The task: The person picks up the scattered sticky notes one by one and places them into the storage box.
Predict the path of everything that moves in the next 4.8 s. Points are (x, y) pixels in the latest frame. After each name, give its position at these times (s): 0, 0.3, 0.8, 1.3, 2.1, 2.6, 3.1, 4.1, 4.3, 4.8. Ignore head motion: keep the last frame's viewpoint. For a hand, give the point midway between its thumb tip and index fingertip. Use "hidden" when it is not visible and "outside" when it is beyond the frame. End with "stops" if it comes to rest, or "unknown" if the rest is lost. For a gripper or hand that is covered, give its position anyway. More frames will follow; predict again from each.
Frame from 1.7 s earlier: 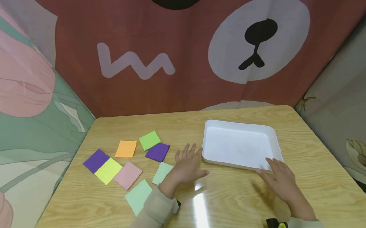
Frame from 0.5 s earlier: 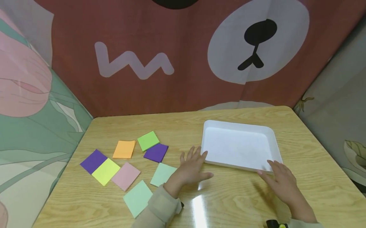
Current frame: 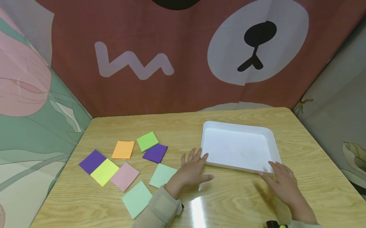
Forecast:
white plastic tray: (240, 148) (240, 148) (240, 148) (240, 148) (239, 148) (239, 149) (239, 150) (237, 151) (237, 152) (236, 155)
right hand: (267, 168) (269, 168) (269, 169) (269, 171) (268, 173) (268, 174) (269, 176) (268, 179) (268, 179) (267, 182)

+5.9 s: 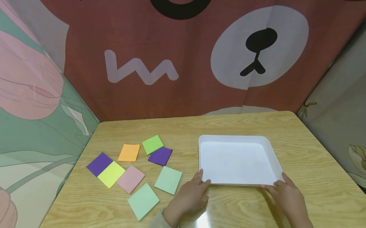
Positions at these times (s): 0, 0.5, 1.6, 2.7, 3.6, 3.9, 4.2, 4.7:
white plastic tray: (238, 160) (237, 162) (233, 166) (228, 171) (224, 173) (223, 174) (222, 174) (221, 178)
left hand: (210, 189) (210, 191) (207, 198) (202, 205) (195, 206) (192, 208) (191, 209) (188, 211)
right hand: (271, 187) (272, 190) (269, 196) (265, 202) (261, 205) (260, 203) (260, 196) (264, 182)

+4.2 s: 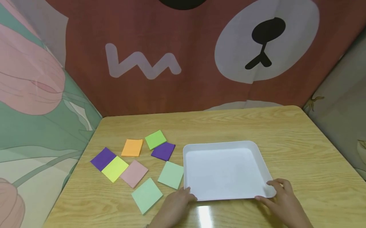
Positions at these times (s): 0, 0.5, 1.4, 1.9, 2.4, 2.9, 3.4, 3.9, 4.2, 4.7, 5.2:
pale green sticky note pad: (148, 195) (148, 195) (148, 195) (148, 195) (148, 195) (148, 195) (150, 195) (158, 192) (164, 190) (171, 188) (177, 186)
left hand: (195, 204) (191, 206) (186, 204) (163, 198) (157, 196) (159, 195) (159, 198) (165, 194) (170, 190) (178, 189) (183, 188)
right hand: (264, 192) (268, 179) stops

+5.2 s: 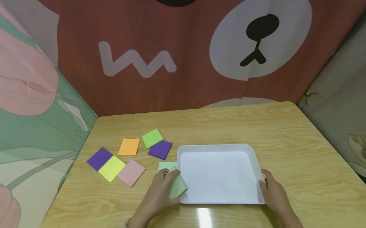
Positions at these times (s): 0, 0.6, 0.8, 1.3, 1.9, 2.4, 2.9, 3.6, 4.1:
pale green sticky note pad: (174, 184) (180, 181) (183, 181) (188, 181) (190, 180) (192, 179) (192, 179) (194, 181) (195, 183)
left hand: (181, 186) (186, 183) (190, 183) (196, 183) (198, 183) (199, 183) (200, 183) (201, 184) (202, 188)

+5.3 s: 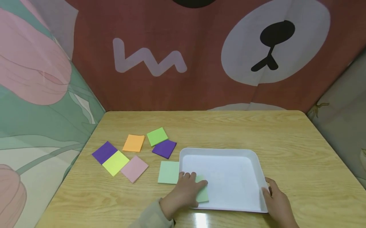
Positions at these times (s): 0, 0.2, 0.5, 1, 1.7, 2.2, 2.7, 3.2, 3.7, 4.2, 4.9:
left hand: (205, 195) (204, 196) (205, 196) (205, 196) (207, 193) (184, 173) (172, 178) (171, 176) (173, 174) (173, 174) (168, 178)

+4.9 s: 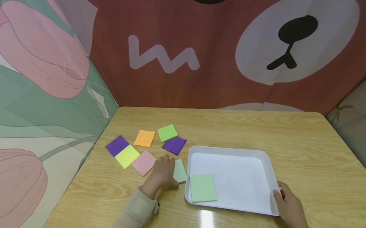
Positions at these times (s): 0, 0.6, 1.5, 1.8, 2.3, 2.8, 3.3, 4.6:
pale green sticky note pad: (176, 172) (173, 163) (186, 164) (194, 169) (204, 177) (206, 184) (205, 187) (205, 187)
left hand: (177, 174) (173, 165) (186, 167) (194, 170) (205, 177) (206, 185) (206, 188) (206, 189)

